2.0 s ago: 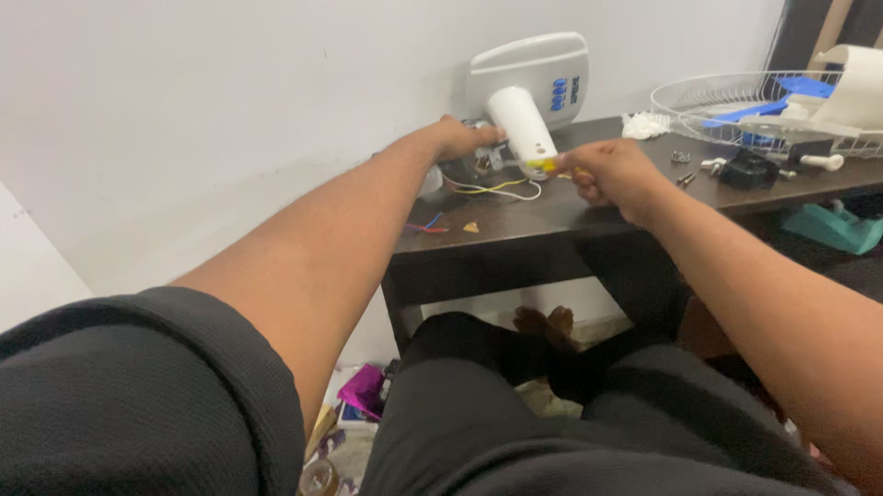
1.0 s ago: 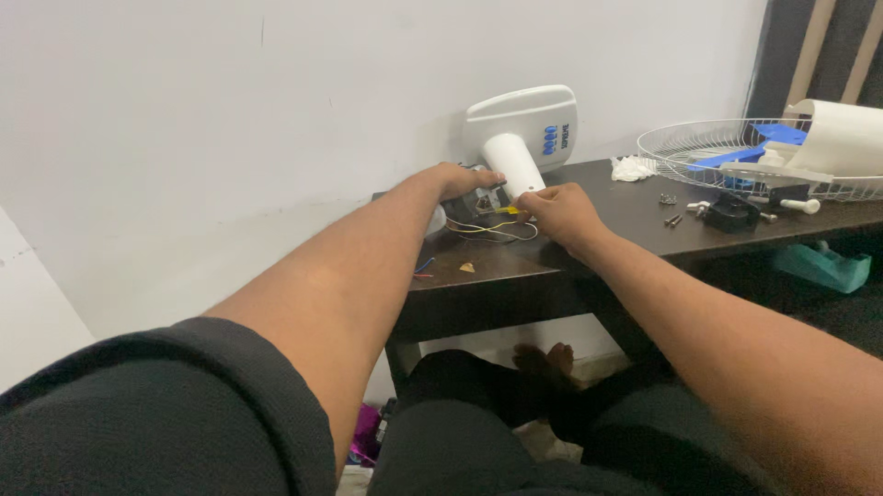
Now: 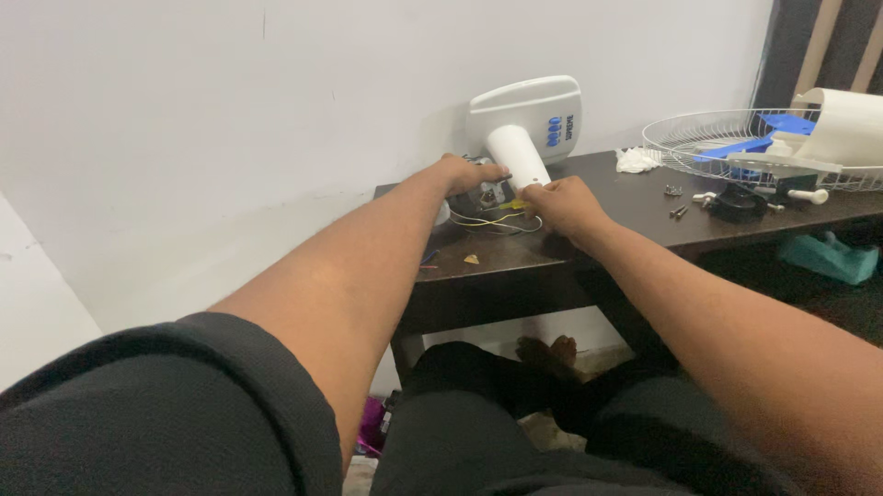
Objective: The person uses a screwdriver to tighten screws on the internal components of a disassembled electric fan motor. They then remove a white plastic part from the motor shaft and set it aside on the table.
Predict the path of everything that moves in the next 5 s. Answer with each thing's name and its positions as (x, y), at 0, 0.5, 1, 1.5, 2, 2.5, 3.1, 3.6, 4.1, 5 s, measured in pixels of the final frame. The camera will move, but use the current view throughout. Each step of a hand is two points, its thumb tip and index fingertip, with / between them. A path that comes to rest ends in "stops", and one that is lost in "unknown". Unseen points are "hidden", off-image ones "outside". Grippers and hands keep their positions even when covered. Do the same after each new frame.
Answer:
left hand: (506, 175)/(461, 178) (507, 178)/(452, 166) (504, 175)/(448, 169) (503, 173)/(440, 168) (504, 180)/(442, 161) (504, 177)/(443, 161) (500, 174)/(441, 167) (501, 175)/(441, 171) (503, 176)/(442, 169) (513, 190)/(492, 183)
right hand: (522, 193)/(529, 213) (525, 192)/(530, 209) (525, 194)/(533, 216) (520, 191)/(527, 211) (519, 195)/(530, 209) (513, 208)/(512, 206) (514, 193)/(513, 195) (515, 195)/(519, 208) (516, 200)/(519, 209) (517, 189)/(521, 204)

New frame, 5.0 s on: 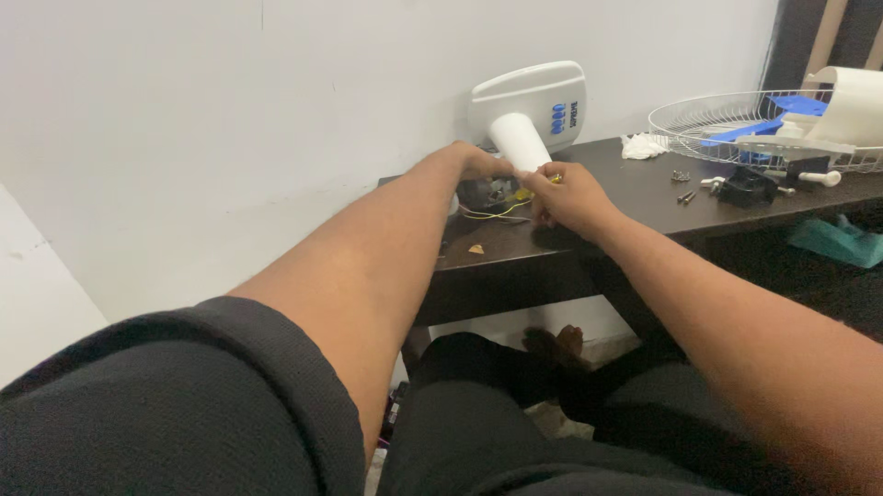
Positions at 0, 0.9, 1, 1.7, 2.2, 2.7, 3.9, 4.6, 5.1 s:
left hand: (518, 179)/(496, 173) (512, 166)/(493, 172) (510, 166)/(489, 170) (509, 163)/(492, 171) (510, 164)/(490, 169) (507, 162)/(491, 166) stops
right hand: (522, 178)/(526, 192) (522, 186)/(526, 196) (525, 195)/(525, 192) (521, 191)/(521, 186) (532, 195)/(521, 192) (515, 203)/(511, 199) (490, 193)/(507, 178) (489, 199)/(500, 197) (491, 197)/(499, 202)

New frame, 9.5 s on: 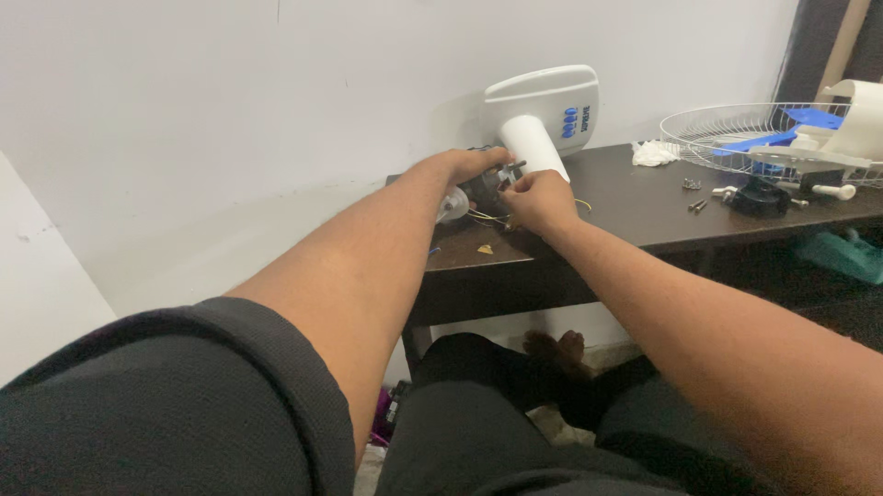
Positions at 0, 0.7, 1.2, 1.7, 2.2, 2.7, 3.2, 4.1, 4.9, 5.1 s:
long metal screw: hidden hidden hidden hidden hidden hidden hidden hidden (542, 152) (568, 160)
left hand: (514, 156)/(502, 184) (516, 155)/(502, 186) (514, 154)/(503, 184) (512, 156)/(500, 186) (513, 157)/(498, 186) (511, 157)/(497, 185) (514, 157)/(498, 184) (513, 156)/(497, 178) (511, 157)/(490, 177) (511, 158)/(468, 168)
right hand: (504, 194)/(510, 201) (504, 197)/(512, 202) (503, 194)/(511, 200) (501, 198)/(512, 202) (504, 198)/(505, 197) (504, 197)/(514, 195) (506, 197)/(513, 202) (508, 187)/(518, 195) (560, 143)/(567, 151) (560, 148)/(566, 151)

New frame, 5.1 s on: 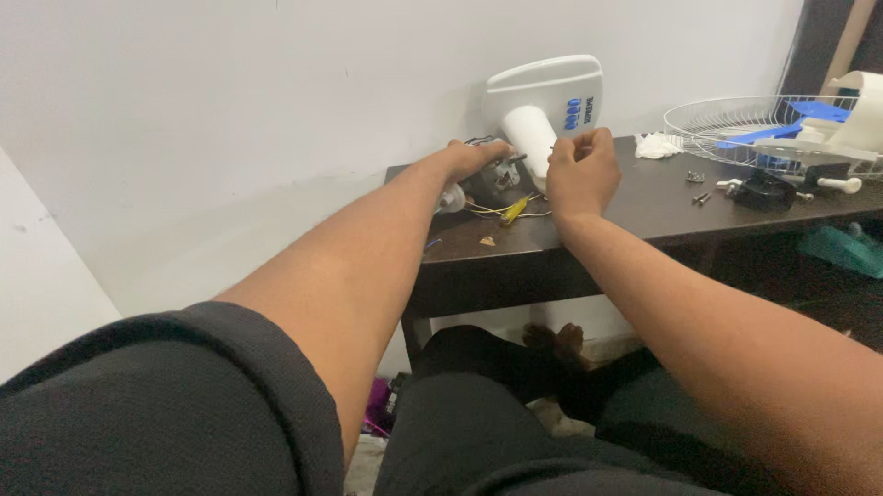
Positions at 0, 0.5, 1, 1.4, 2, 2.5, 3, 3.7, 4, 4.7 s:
yellow-handled screwdriver: (516, 209) (516, 209) (516, 209) (516, 209) (490, 211) (499, 208) (513, 192) (536, 176) stops
metal fan motor with wires: (493, 178) (487, 173) (484, 176) (476, 175) (470, 175) (469, 181) (469, 177) (468, 177) (471, 182) (474, 183)
long metal screw: (573, 156) (638, 178) (700, 200) (708, 202) (723, 205) stops
left hand: (514, 152)/(470, 163) (503, 156)/(461, 148) (500, 161)/(484, 178) (492, 163)/(479, 163) (480, 176)/(485, 164) (502, 146)/(480, 157) (487, 142)/(470, 151) (487, 142)/(477, 154) (481, 150)/(479, 155) (487, 157)/(487, 167)
right hand: (565, 143)/(571, 147) (688, 172)/(700, 171) (710, 206)/(716, 199) (688, 193)/(689, 188) (481, 220)/(475, 207) (484, 216)/(495, 206) (510, 194)/(518, 188) (541, 158)/(530, 166) (538, 162)/(530, 171) (540, 161)/(533, 172)

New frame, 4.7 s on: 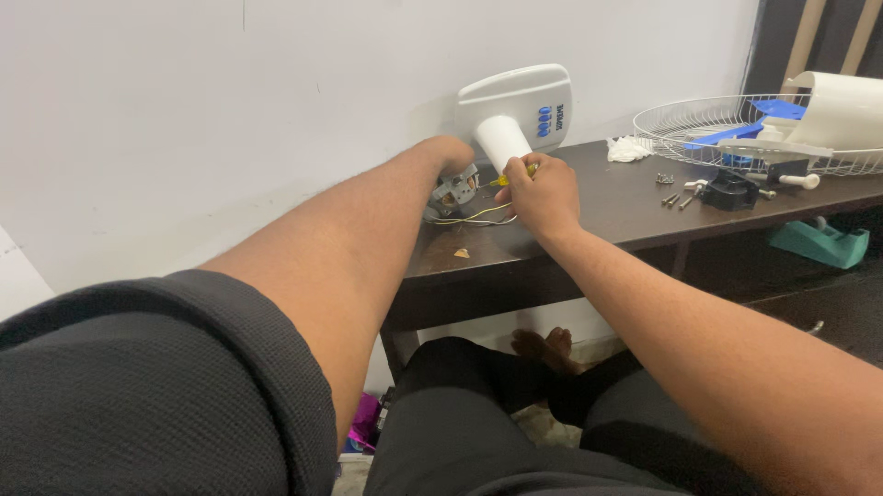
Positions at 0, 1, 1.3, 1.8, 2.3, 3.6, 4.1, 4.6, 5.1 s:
left hand: (463, 163)/(464, 172) (463, 163)/(461, 170) (469, 162)/(464, 166) (467, 162)/(462, 166) (469, 163)/(463, 168) (483, 165)/(473, 167) stops
right hand: (511, 165)/(506, 176) (503, 184)/(512, 184) (493, 180)/(495, 180) (497, 173)/(503, 180) (499, 175)/(506, 181) (497, 195)/(489, 190) (497, 192)/(490, 183) (495, 183)/(504, 182) (489, 192)/(486, 187)

